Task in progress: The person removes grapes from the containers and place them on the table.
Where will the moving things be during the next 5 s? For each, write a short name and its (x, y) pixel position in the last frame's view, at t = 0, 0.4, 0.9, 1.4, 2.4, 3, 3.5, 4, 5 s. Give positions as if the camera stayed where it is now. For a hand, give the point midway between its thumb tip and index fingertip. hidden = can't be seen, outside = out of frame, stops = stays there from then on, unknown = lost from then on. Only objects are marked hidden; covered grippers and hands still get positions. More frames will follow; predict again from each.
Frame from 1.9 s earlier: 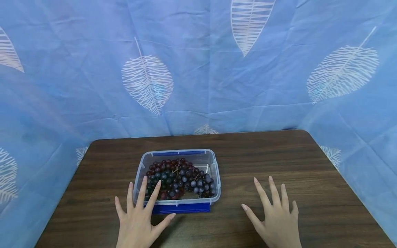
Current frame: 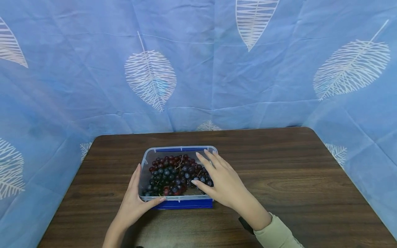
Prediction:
blue-black grape bunch: (162, 180) (162, 180) (162, 180) (162, 180) (159, 184) (159, 184) (158, 184) (160, 183) (171, 175)
right hand: (200, 167) (187, 162) (171, 171) (160, 184) (162, 186) (163, 181) (163, 178) (164, 175) (179, 160)

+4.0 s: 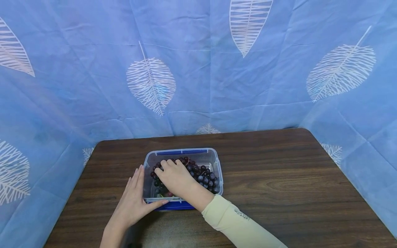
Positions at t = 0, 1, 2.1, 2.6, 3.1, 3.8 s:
blue-black grape bunch: (161, 182) (172, 172) (209, 150) (226, 149) (239, 150) (248, 152)
right hand: (165, 177) (180, 161) (219, 141) (237, 141) (249, 143) (257, 145)

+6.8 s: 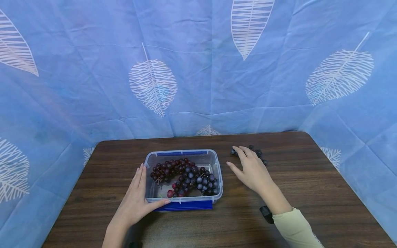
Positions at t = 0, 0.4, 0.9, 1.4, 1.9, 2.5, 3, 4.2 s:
large dark purple grape bunch: (198, 178) (198, 178) (198, 178) (198, 178) (198, 178) (198, 178) (190, 179) (193, 176)
right hand: (236, 155) (229, 157) (213, 162) (201, 172) (194, 177) (188, 180) (189, 181) (191, 173)

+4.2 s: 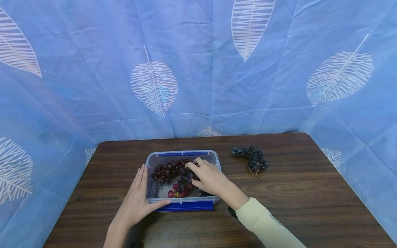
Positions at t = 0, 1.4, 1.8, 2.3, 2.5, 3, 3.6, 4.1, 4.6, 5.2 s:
large dark purple grape bunch: (194, 176) (201, 166) (207, 158) (219, 153) (226, 153) (244, 153) (265, 155) (277, 158) (286, 161) (291, 164)
right hand: (192, 174) (203, 156) (210, 148) (225, 142) (232, 141) (250, 142) (270, 144) (281, 148) (291, 152) (297, 155)

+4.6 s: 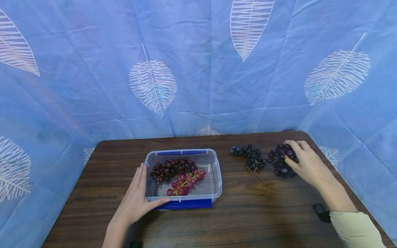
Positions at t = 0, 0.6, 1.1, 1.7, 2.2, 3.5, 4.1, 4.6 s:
right hand: (289, 150) (295, 154) (293, 150) (289, 146) (284, 146) (280, 149) (269, 152) (255, 154)

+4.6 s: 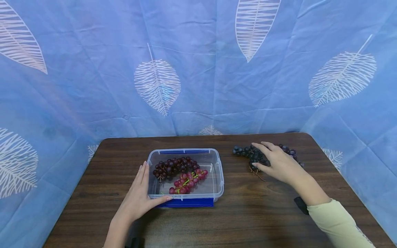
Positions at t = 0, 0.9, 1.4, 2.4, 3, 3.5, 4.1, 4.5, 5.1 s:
pinkish-red grape bunch with green stem: (189, 180) (189, 180) (189, 180) (189, 180) (189, 180) (182, 186) (183, 185) (185, 184) (191, 176)
right hand: (257, 155) (229, 163) (211, 169) (189, 183) (185, 187) (183, 188) (188, 186) (191, 183) (197, 175)

